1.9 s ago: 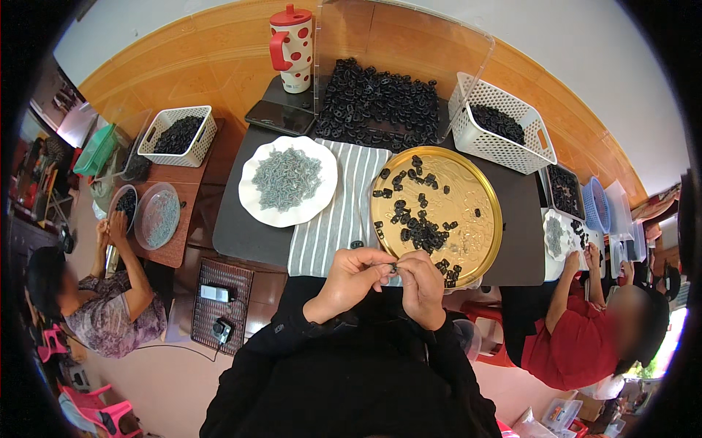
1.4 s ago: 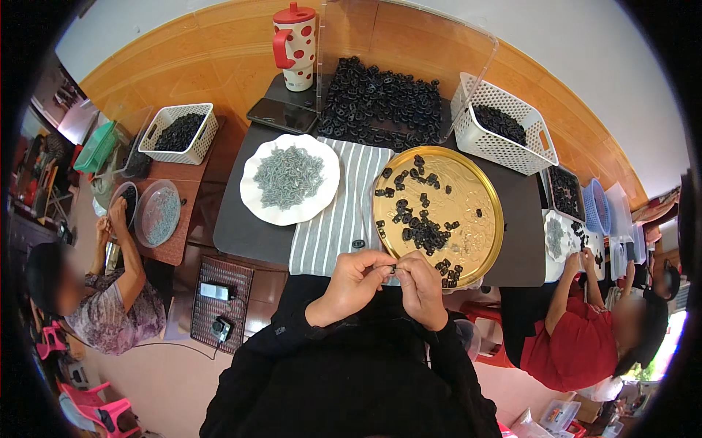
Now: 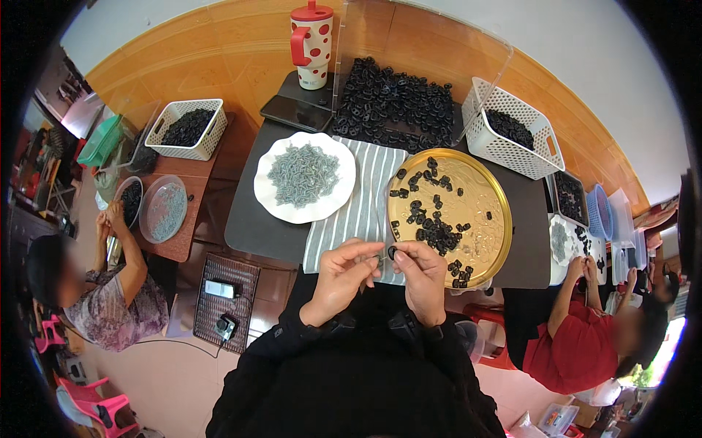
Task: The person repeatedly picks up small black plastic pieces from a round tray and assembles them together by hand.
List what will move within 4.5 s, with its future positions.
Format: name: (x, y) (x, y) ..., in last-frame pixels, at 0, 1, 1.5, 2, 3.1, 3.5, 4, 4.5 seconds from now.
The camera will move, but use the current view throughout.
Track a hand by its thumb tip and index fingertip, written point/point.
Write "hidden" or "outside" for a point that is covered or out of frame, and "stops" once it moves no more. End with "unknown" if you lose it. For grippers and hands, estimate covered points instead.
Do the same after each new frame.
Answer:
small black plastic buckle base: (380, 260) (383, 264) (386, 264) (390, 263) (394, 268) (393, 270) (399, 275) hidden
black oval plastic cap: (392, 252) (385, 257) (390, 259) (392, 260) (397, 266) (397, 268) (402, 274) hidden
left hand: (373, 261)/(383, 247) (376, 263)/(386, 247) (382, 267)/(390, 249) (382, 268)/(388, 250) (386, 272)/(394, 256) (386, 275)/(393, 261) (393, 279)/(399, 267) (384, 267)/(389, 250)
right hand: (399, 254)/(395, 243) (392, 262)/(390, 253) (396, 265)/(395, 253) (386, 274)/(393, 254) (396, 275)/(399, 256) (394, 277)/(399, 259) (404, 276)/(406, 266) (528, 157)/(527, 145)

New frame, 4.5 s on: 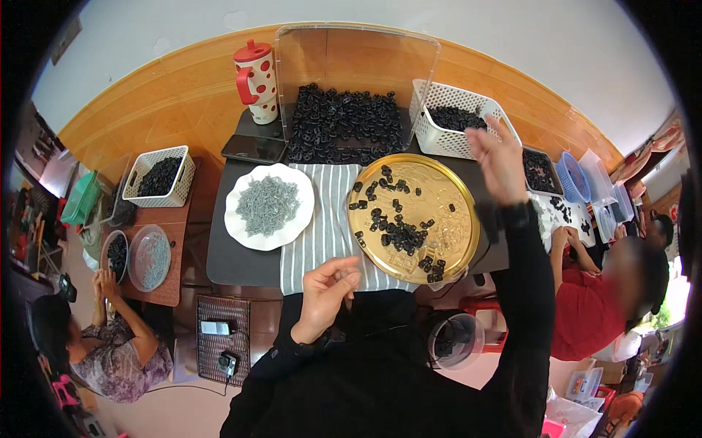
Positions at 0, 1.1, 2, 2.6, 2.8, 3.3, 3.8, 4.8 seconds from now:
left hand: (355, 276)/(356, 260) (369, 276)/(373, 262) (361, 274)/(365, 264) (368, 275)/(372, 265) (371, 274)/(376, 263) (371, 273)/(374, 262) (368, 273)/(371, 262) (363, 281)/(367, 271)
right hand: (474, 143)/(471, 132) (388, 256)/(389, 256) (411, 273)/(410, 271) (414, 266)/(408, 261) (394, 260)/(391, 255) (381, 262)/(378, 256) (378, 264)/(375, 261) (372, 273)/(373, 274)

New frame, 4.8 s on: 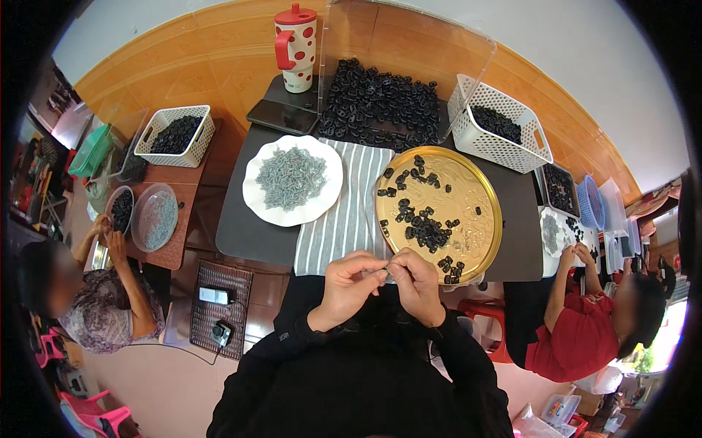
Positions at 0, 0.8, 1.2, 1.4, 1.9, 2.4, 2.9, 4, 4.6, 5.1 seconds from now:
small black plastic buckle base: (386, 268) (369, 258) (364, 256) (354, 250) (364, 259) (371, 262) (373, 263) (382, 268) (382, 272) (386, 276)
black oval plastic cap: hidden hidden hidden (404, 241) (380, 255) (378, 259) (375, 260) (383, 266) (384, 270) (387, 275)
left hand: (382, 273)/(388, 263) (369, 265)/(375, 251) (363, 262)/(368, 250) (353, 257)/(358, 242) (363, 264)/(370, 250) (365, 267)/(373, 254) (370, 271)/(376, 250) (374, 275)/(378, 259) (374, 277)/(380, 262) (379, 279)/(382, 269)
right hand: (392, 266)/(394, 267) (418, 236)/(417, 229) (407, 244)/(411, 235) (405, 251)/(403, 241) (387, 258)/(378, 246) (386, 262)/(375, 248) (381, 266)/(380, 253) (383, 276)/(384, 256) (383, 279)/(387, 259) (388, 279)/(389, 267)

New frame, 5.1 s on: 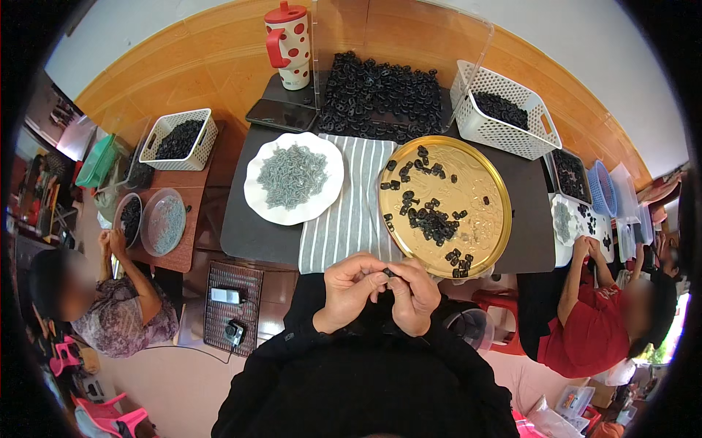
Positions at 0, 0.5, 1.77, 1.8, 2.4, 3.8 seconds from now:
left hand: (382, 276)/(385, 266) (374, 268)/(378, 247) (389, 274)/(393, 263) (389, 274)/(393, 262) (409, 268)/(418, 256) (367, 241)/(370, 230)
right hand: (391, 275)/(391, 263) (516, 138)/(517, 122) (441, 230)/(445, 223) (439, 229)/(444, 221) (426, 275)/(428, 273) (441, 267)/(437, 261)

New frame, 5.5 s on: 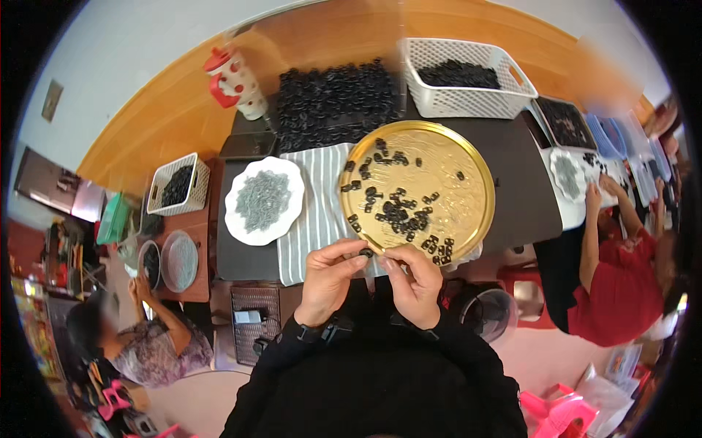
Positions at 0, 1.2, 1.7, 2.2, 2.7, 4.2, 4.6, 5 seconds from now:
small black plastic buckle base: (366, 253) hidden hidden hidden (369, 239) (323, 256) (314, 256) (337, 260)
left hand: (361, 259)/(363, 241) (355, 218)/(352, 215) (356, 218)/(355, 215) (348, 213)/(349, 209) (364, 243)/(368, 226) (324, 265)/(324, 248) (314, 263)/(315, 246) (336, 268)/(332, 239)
right hand: (385, 260)/(385, 252) (405, 245)/(403, 243) (403, 248)/(402, 245) (402, 250)/(403, 245) (383, 245)/(384, 239) (382, 244)/(379, 233) (356, 247)/(349, 233) (358, 255)/(349, 240)

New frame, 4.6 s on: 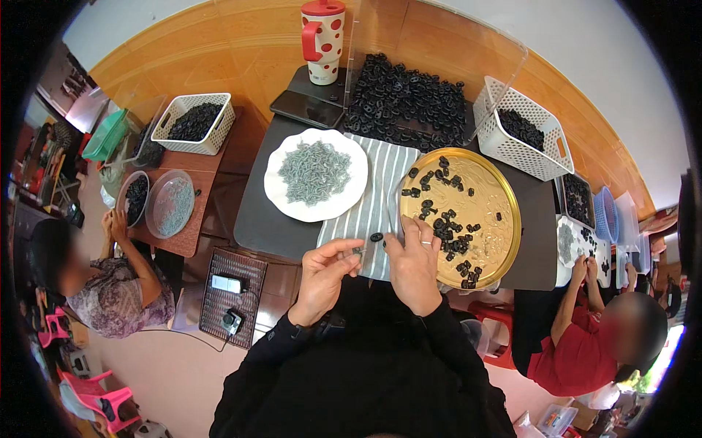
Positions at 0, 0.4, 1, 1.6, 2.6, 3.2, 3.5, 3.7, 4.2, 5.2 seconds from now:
small black plastic buckle base: (358, 251) (380, 261) (364, 251) (382, 257) (387, 257) (391, 260) stops
black oval plastic cap: (389, 243) (391, 247) (390, 246) (406, 250) (398, 252) stops
left hand: (355, 258)/(361, 241) (377, 269)/(380, 239) (364, 261)/(370, 242) (381, 267)/(390, 246) (387, 266)/(394, 245) (390, 270)/(395, 248) (393, 271)/(397, 248) (393, 272)/(398, 249) (389, 270)/(396, 250) (391, 272)/(392, 252)
right hand: (395, 252)/(393, 237) (402, 262)/(400, 246) (403, 259)/(399, 245) (413, 253)/(409, 243) (404, 257)/(405, 249) stops

